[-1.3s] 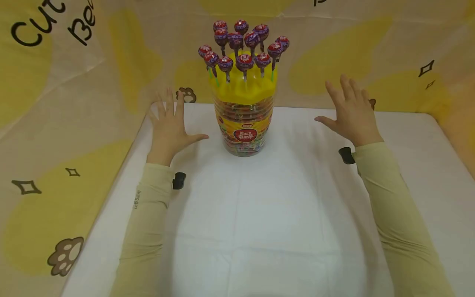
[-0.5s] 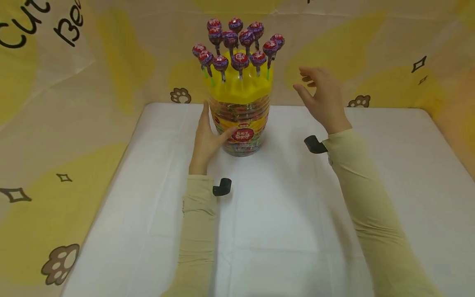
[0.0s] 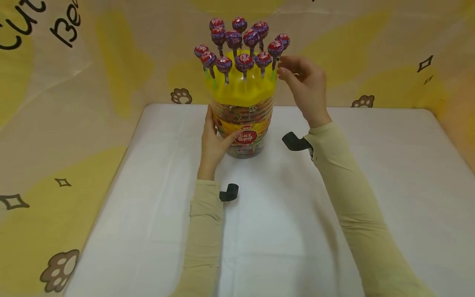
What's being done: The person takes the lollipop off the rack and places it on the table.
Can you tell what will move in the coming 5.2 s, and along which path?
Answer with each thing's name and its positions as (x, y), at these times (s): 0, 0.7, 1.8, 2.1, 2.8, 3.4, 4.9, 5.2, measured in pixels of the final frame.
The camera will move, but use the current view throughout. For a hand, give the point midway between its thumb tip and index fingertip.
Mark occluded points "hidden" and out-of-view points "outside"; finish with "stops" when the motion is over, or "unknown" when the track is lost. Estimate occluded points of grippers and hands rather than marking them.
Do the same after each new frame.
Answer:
purple lollipop with yellow stick: (282, 43) (282, 42) (295, 101) (289, 124) (285, 135) (284, 135) stops
right hand: (277, 64) (274, 59) (289, 111) (285, 132) (285, 141) (285, 143) (280, 96) (277, 78)

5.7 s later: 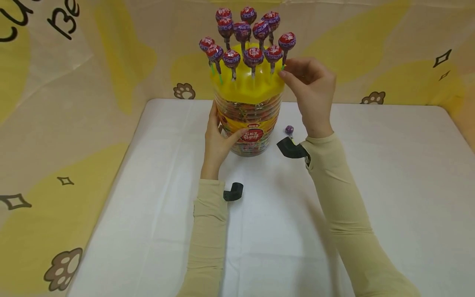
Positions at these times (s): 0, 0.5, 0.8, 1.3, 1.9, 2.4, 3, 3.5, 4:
purple lollipop with green stick: (286, 45) (286, 46) (286, 43) (301, 37) (313, 82) (309, 107) (301, 128) (299, 130) (298, 131)
right hand: (281, 65) (280, 65) (280, 62) (288, 60) (301, 97) (305, 120) (301, 138) stops

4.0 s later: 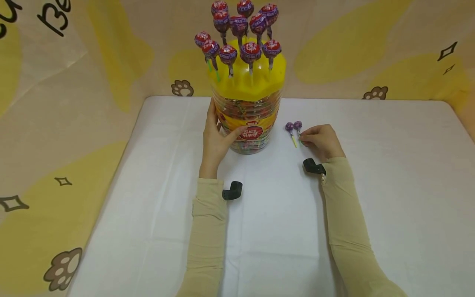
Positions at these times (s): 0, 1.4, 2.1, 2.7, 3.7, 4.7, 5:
purple lollipop with yellow stick: (271, 52) (271, 52) (271, 52) (272, 54) (292, 51) (311, 98) (318, 103)
right hand: (299, 137) (300, 103) (278, 66) (268, 65) (283, 62) (305, 107) (313, 110)

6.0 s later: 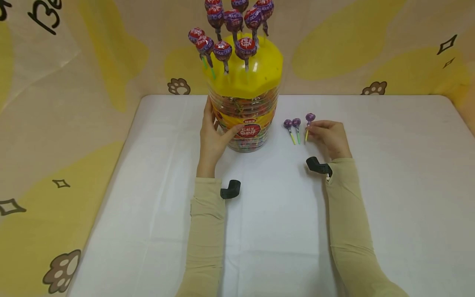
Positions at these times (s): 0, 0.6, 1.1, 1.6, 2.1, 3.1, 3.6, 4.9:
right hand: (306, 127) (302, 131) (302, 131) (302, 131) (303, 127) (303, 94) (285, 62) (263, 30)

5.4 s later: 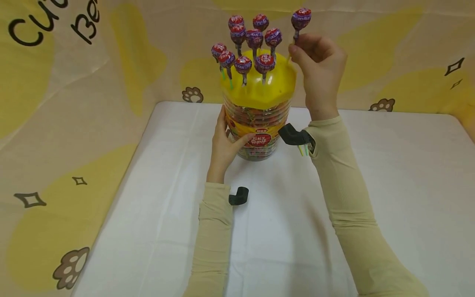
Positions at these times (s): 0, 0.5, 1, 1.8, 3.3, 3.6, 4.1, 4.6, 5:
purple lollipop with yellow stick: (300, 23) (318, 50) (337, 86) (331, 118) (322, 138) stops
right hand: (291, 41) (307, 64) (324, 96) (321, 127) (317, 145) (316, 145) (321, 143) (321, 128) (320, 114)

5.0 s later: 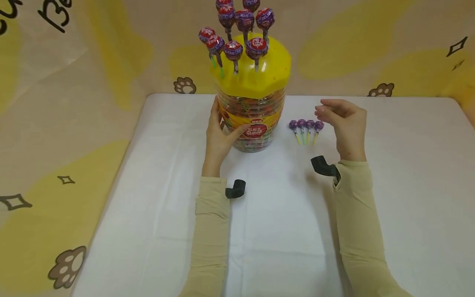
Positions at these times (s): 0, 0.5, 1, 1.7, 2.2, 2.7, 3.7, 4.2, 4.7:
purple lollipop with yellow stick: (265, 22) (265, 22) (265, 22) (265, 23) (267, 20) (284, 15) (338, 75) (336, 99) (332, 115)
right hand: (318, 103) (297, 74) (279, 52) (263, 40) (265, 37) (278, 33) (328, 86) (327, 108) (325, 123)

